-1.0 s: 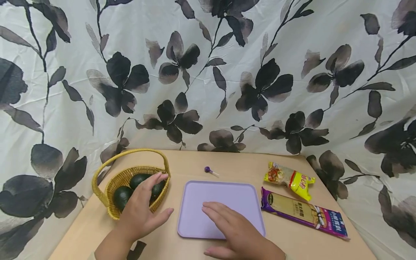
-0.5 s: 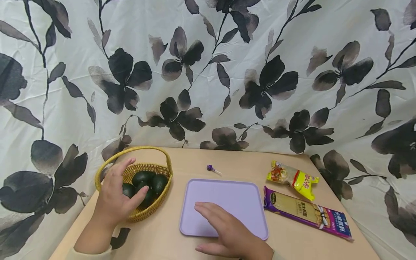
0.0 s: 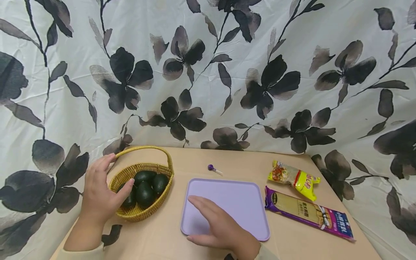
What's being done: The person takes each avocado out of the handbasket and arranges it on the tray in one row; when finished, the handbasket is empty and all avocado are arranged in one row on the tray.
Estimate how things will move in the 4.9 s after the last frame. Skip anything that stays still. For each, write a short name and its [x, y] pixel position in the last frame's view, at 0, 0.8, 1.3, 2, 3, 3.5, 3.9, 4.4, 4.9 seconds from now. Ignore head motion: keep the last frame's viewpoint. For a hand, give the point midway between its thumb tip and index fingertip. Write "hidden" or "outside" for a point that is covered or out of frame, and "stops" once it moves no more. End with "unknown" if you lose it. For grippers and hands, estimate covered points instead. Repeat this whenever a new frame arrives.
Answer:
left hand: [119, 168] [101, 171] [99, 179] [98, 184] [106, 184] stops
right hand: [188, 219] [171, 200] [161, 187] [153, 184] [154, 190] [151, 188] [151, 187] [150, 183] [150, 183]

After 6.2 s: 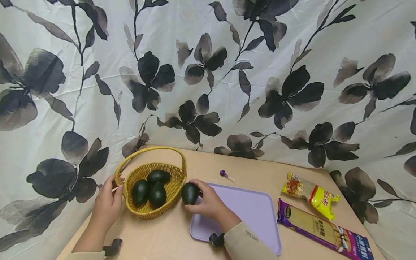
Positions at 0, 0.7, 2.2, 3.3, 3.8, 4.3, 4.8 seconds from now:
dark green avocado: [190, 194] [200, 200] [203, 204] [202, 204] [202, 200] stops
right hand: [185, 195] [194, 202] [197, 202] [195, 196] [189, 192] [179, 187] [168, 186]

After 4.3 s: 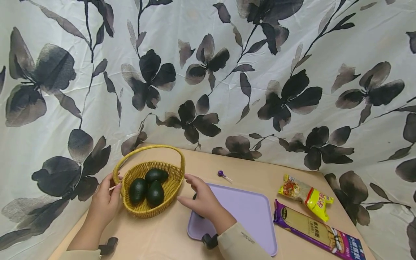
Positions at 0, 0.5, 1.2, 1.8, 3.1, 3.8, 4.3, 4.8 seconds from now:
dark green avocado: [155, 194] [155, 194] [155, 194] [155, 194] [153, 191] [153, 192] [154, 189] [158, 183]
right hand: [178, 187] [167, 185] [161, 184] [155, 187] [148, 192] [148, 194] [149, 189] [153, 182]

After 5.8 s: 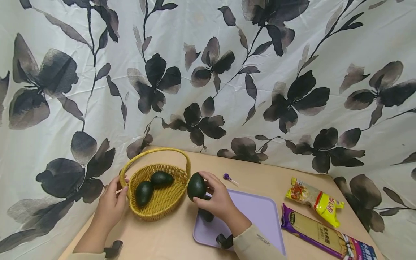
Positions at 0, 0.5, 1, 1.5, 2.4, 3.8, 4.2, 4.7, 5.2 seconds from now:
dark green avocado: [197, 187] [211, 189] [223, 198] [224, 208] [223, 213] [230, 207] stops
right hand: [194, 186] [208, 189] [220, 196] [222, 205] [221, 210] [200, 190] [190, 184] [172, 181] [161, 178]

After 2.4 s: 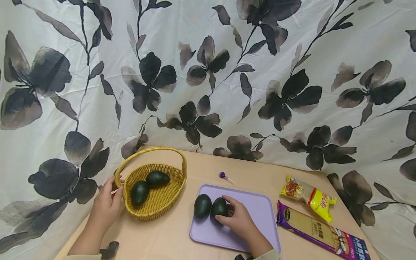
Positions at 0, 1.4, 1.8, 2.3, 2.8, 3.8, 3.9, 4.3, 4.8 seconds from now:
dark green avocado: [220, 211] [226, 205] stops
right hand: [217, 208] [196, 189] [186, 183] [169, 180] [157, 177] [152, 176] [151, 176] [150, 180] [151, 183]

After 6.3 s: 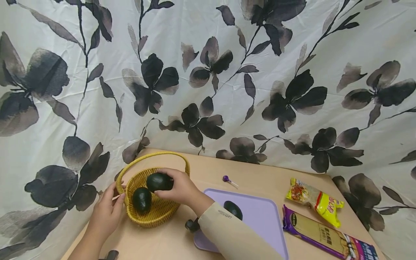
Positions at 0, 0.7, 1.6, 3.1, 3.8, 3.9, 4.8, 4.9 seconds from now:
dark green avocado: [160, 183] [174, 183] [199, 188] [231, 195] [247, 201] [248, 202] [250, 209] [249, 210]
right hand: [153, 183] [168, 184] [195, 188] [229, 195] [245, 199] [246, 200] [248, 206] [247, 206]

